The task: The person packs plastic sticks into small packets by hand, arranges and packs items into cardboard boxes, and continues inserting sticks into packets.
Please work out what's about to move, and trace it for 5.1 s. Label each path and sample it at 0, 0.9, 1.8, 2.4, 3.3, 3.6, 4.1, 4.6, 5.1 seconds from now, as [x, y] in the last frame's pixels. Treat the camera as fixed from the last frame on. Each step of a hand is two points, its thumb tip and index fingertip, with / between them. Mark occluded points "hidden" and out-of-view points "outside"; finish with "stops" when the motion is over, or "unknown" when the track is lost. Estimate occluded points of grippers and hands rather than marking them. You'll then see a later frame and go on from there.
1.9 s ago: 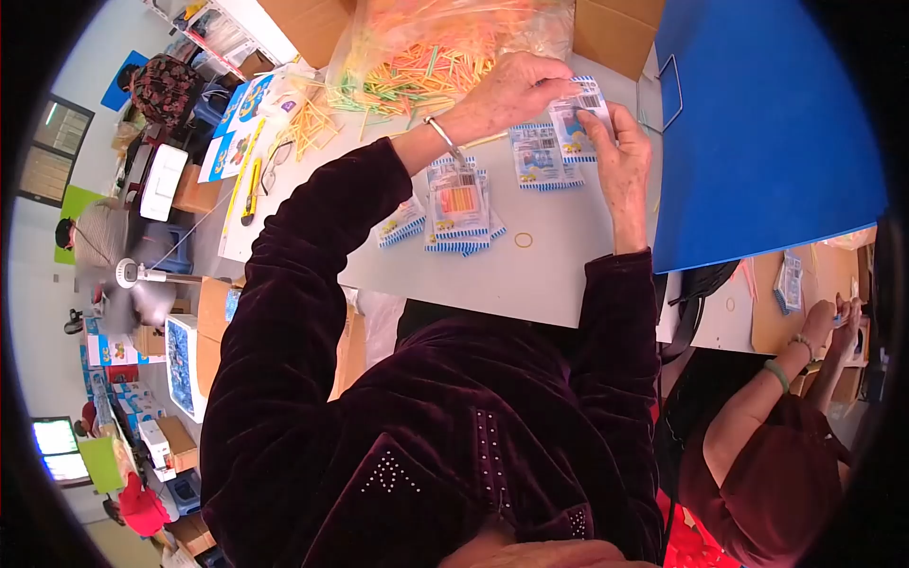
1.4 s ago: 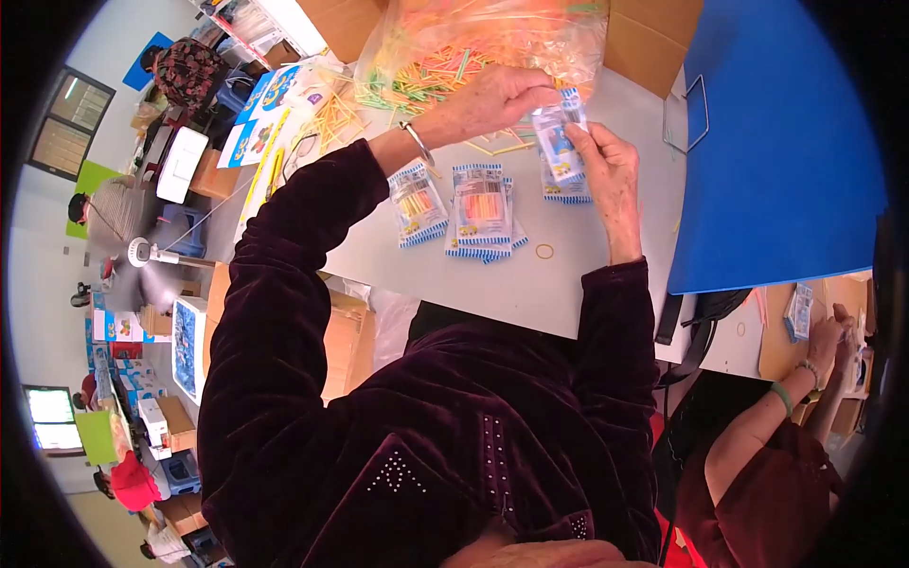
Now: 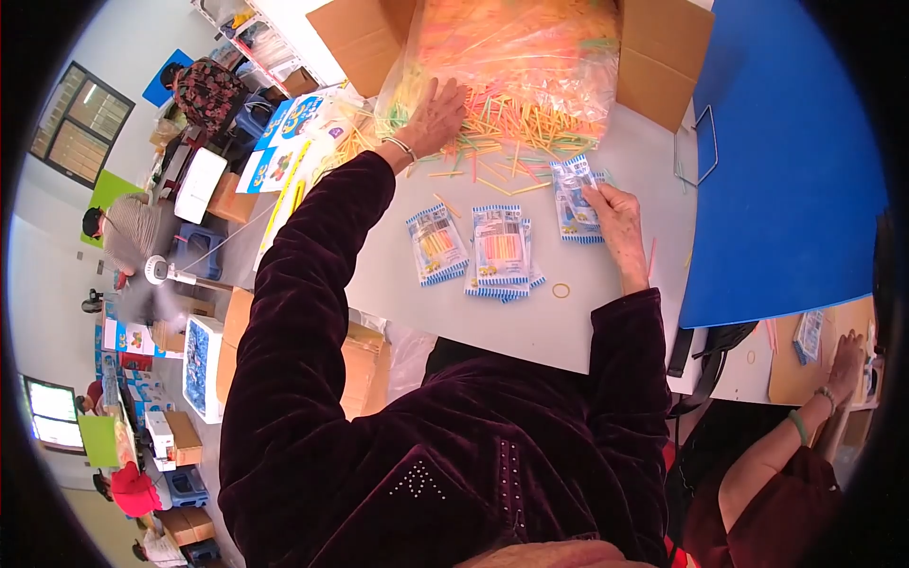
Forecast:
blue-striped clear packet: [577, 192] [576, 192] [598, 140] [586, 143] [575, 178] [566, 190] stops
bunch of colored plastic sticks: hidden hidden [522, 121] [552, 153] [546, 115] [551, 128] [554, 133] [557, 148] [568, 200]
left hand: [455, 120]/[456, 110] [457, 125]/[464, 116] [525, 108]/[534, 117] [556, 135]/[564, 133] [552, 89]/[570, 101] [566, 112]/[579, 132] [567, 127]/[575, 145] [570, 135]/[590, 157] [576, 166]/[585, 150]
right hand: [586, 191]/[591, 210] [587, 192]/[592, 211] [598, 147]/[588, 143] [585, 139]/[576, 136] [584, 187]/[574, 185] [578, 192]/[570, 194] [580, 197]/[571, 197] [582, 196]/[572, 194] [586, 185]/[573, 184]

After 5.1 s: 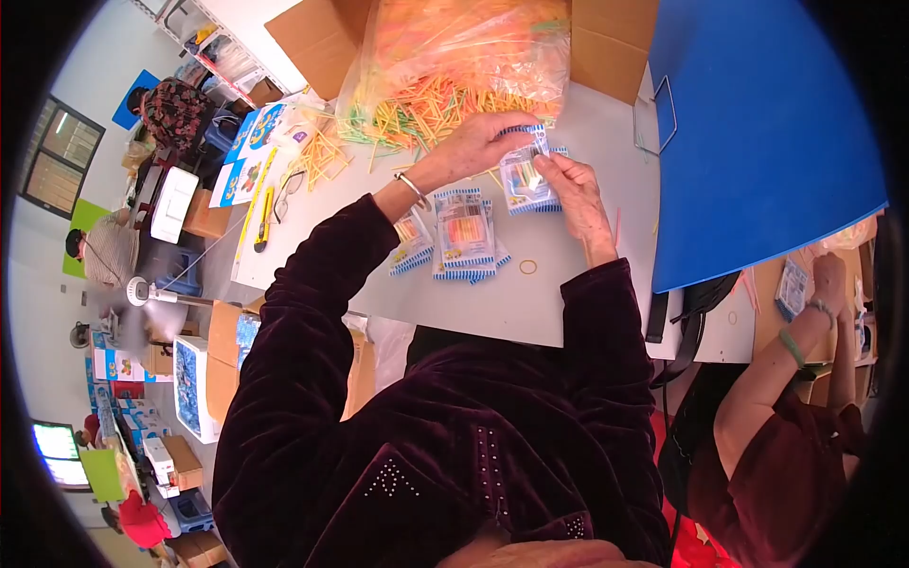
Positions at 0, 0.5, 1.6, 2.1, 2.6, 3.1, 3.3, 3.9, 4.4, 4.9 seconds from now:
blue-striped clear packet: [527, 169] [572, 142] [547, 149] [533, 159] [513, 176] [513, 177] [510, 183] [514, 181] [463, 232] [463, 230]
blue-striped clear packet: [545, 187] [545, 187] [545, 187] [545, 187] [545, 187] [545, 187] [545, 187] [545, 187] [545, 187] [536, 165]
bunch of colored plastic sticks: [524, 176] [566, 151] hidden hidden hidden hidden hidden hidden hidden hidden
pink plastic stick: hidden hidden hidden hidden [493, 103] [507, 132] hidden hidden hidden hidden
left hand: [529, 142]/[537, 127] [487, 164]/[491, 154] [510, 151]/[508, 148] [455, 121]/[462, 90] [490, 120]/[499, 78] [499, 118]/[508, 121] [508, 131]/[514, 132] [512, 153]/[519, 139] [467, 201]/[473, 174] [519, 143]/[519, 119]
right hand: [540, 160]/[528, 161] [575, 150]/[563, 145] [547, 157]/[545, 148] [532, 167]/[529, 162] [517, 180]/[508, 179] [515, 177]/[505, 180] [511, 184]/[503, 182] [520, 175]/[510, 172] [560, 194]/[584, 187] [569, 173]/[575, 167]

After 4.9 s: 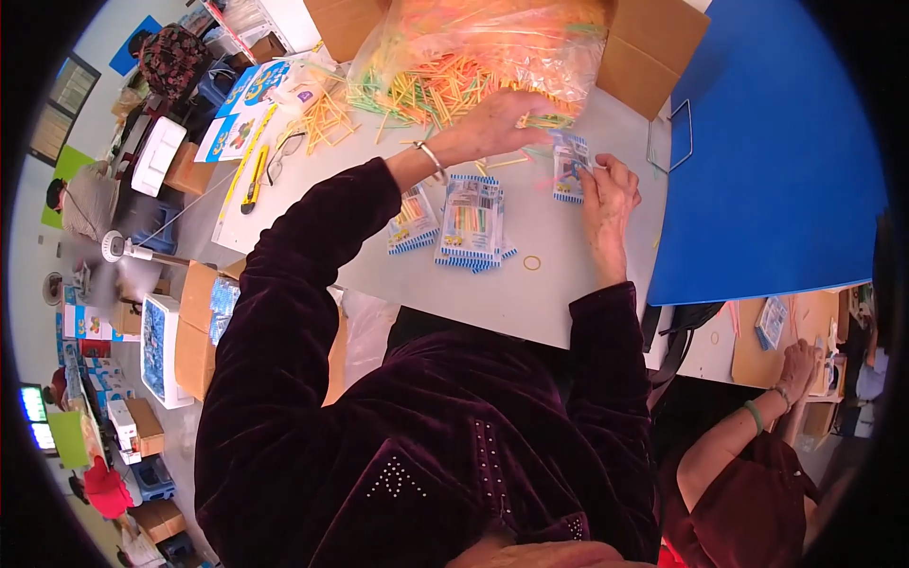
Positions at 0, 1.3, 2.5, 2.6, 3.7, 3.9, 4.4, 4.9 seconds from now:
blue-striped clear packet: [571, 168] [582, 161] [552, 153] [546, 152] [565, 163] [564, 168] [569, 166] [572, 170]
bunch of colored plastic sticks: hidden hidden hidden hidden [507, 84] [525, 84] [527, 98] [525, 124]
left hand: [547, 140]/[550, 115] [560, 133]/[550, 114] [414, 114]/[428, 91] [420, 112]/[431, 89] [515, 60]/[528, 70] [534, 58]/[547, 70] [537, 70]/[553, 87] [538, 116]/[556, 128]
right hand: [586, 177]/[592, 172] [594, 157]/[591, 152] [566, 166]/[561, 168] [560, 164]/[557, 166] [557, 164]/[546, 174] [555, 170]/[548, 184] [556, 170]/[549, 187] [554, 172]/[544, 181]

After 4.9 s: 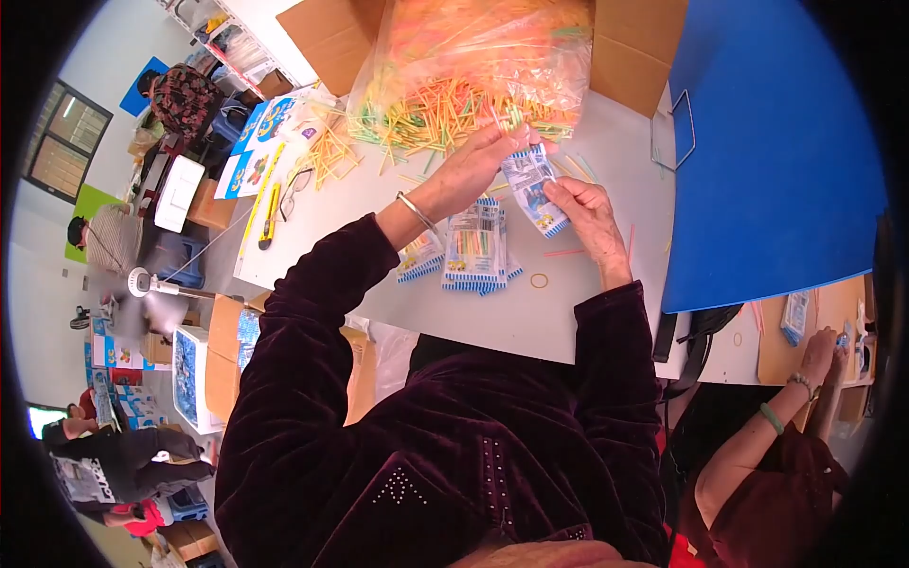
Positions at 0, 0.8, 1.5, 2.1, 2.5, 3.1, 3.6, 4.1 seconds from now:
blue-striped clear packet: [537, 189] [532, 185] [531, 184] [537, 181] [540, 186] [532, 196] [468, 229] [466, 228]
blue-striped clear packet: [514, 169] [514, 169] [514, 169] [514, 169] [514, 169] [514, 169] [514, 169] [542, 159]
bunch of colored plastic sticks: [511, 142] [532, 189] [531, 189] [533, 190] [537, 195] [529, 207] hidden hidden
left hand: [523, 131]/[545, 141] [532, 127]/[542, 123] [520, 98]/[526, 91] [539, 151]/[548, 136] [541, 168]/[544, 138] [538, 180]/[543, 156] [476, 207]/[484, 189] [517, 144]/[515, 129]
right hand: [548, 187]/[540, 196] [548, 183]/[540, 183] [547, 185]/[540, 186] [549, 184]/[539, 185] [544, 190]/[533, 185] [533, 201]/[525, 202] [561, 179]/[570, 169] [560, 169]/[565, 164]

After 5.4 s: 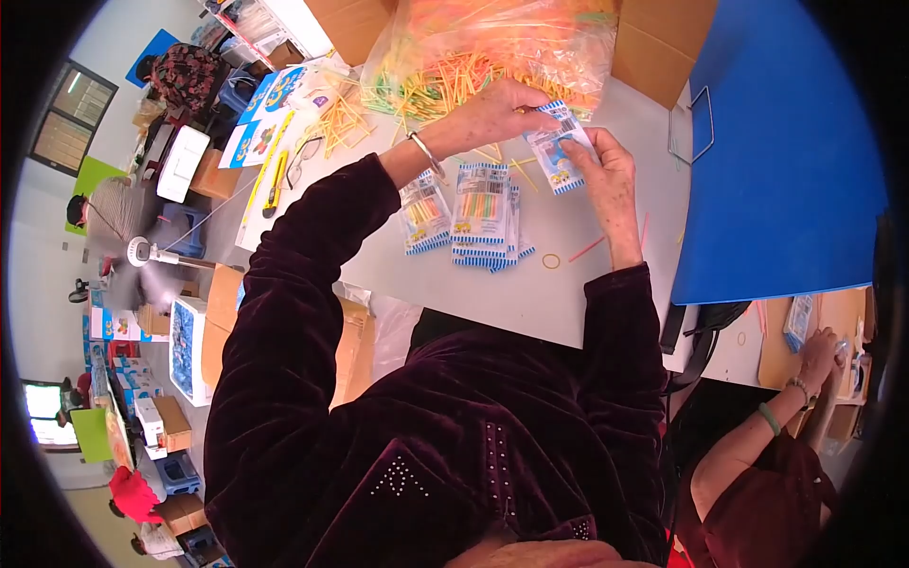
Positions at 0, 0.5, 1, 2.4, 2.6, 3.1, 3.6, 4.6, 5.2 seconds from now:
blue-striped clear packet: [560, 146] [538, 139] [566, 139] [575, 150] [577, 150] [579, 150] [597, 123] [592, 116] [569, 152]
bunch of colored plastic sticks: hidden hidden hidden hidden hidden [490, 80] [506, 94] [524, 105] [546, 78]
left hand: [549, 130]/[551, 125] [536, 112]/[529, 115] [505, 118]/[507, 107] [473, 97]/[501, 86] [480, 93]/[495, 85] [491, 88]/[495, 65] [516, 88]/[522, 106] [540, 91]/[546, 103] [562, 67]/[580, 88]
right hand: [566, 144]/[565, 141] [554, 132]/[550, 133] [581, 149]/[578, 155] [590, 159]/[588, 172] [591, 157]/[591, 173] [593, 158]/[590, 173] [604, 137]/[592, 139] [604, 127]/[596, 129] [583, 157]/[573, 154]

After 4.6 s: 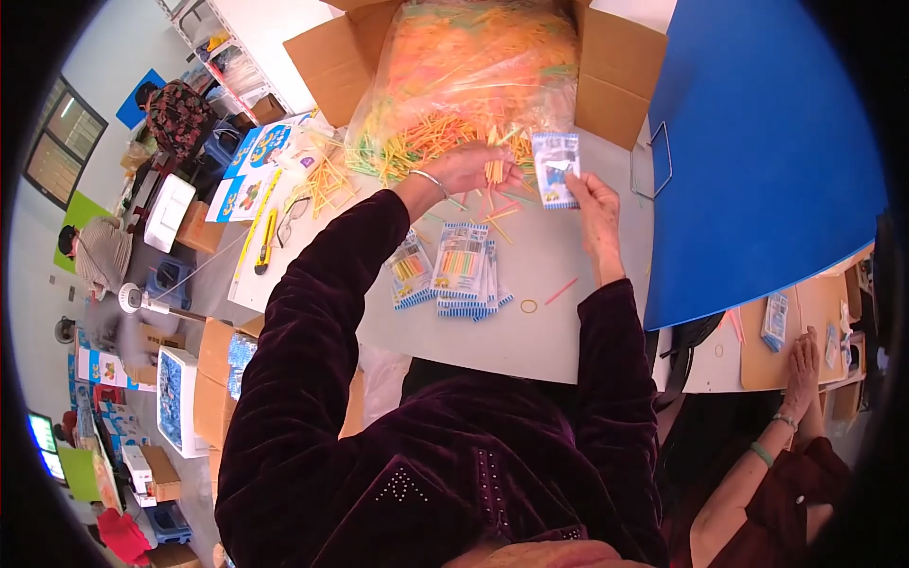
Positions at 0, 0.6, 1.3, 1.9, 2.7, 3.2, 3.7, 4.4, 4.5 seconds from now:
blue-striped clear packet: [557, 169] [537, 206] [532, 212] [531, 219] [526, 213] [522, 202] [520, 185] [587, 192] [585, 193]
bunch of colored plastic sticks: [496, 163] [514, 140] [520, 146] [510, 151] [507, 152] [502, 165] [522, 192] [587, 199] [584, 200]
left hand: [510, 150]/[516, 160] [528, 128]/[544, 145] [535, 147]/[550, 162] [526, 150]/[548, 174] [523, 157]/[538, 167] [507, 160]/[521, 159] [486, 140]/[492, 122] [500, 201]/[475, 187] [511, 214]/[473, 197]
right hand: [568, 178]/[562, 180] [550, 208]/[541, 206] [546, 215]/[539, 213] [544, 222]/[535, 220] [539, 218]/[530, 216] [533, 205]/[525, 201] [535, 191]/[526, 190] [584, 202]/[577, 195] [584, 202]/[578, 196]

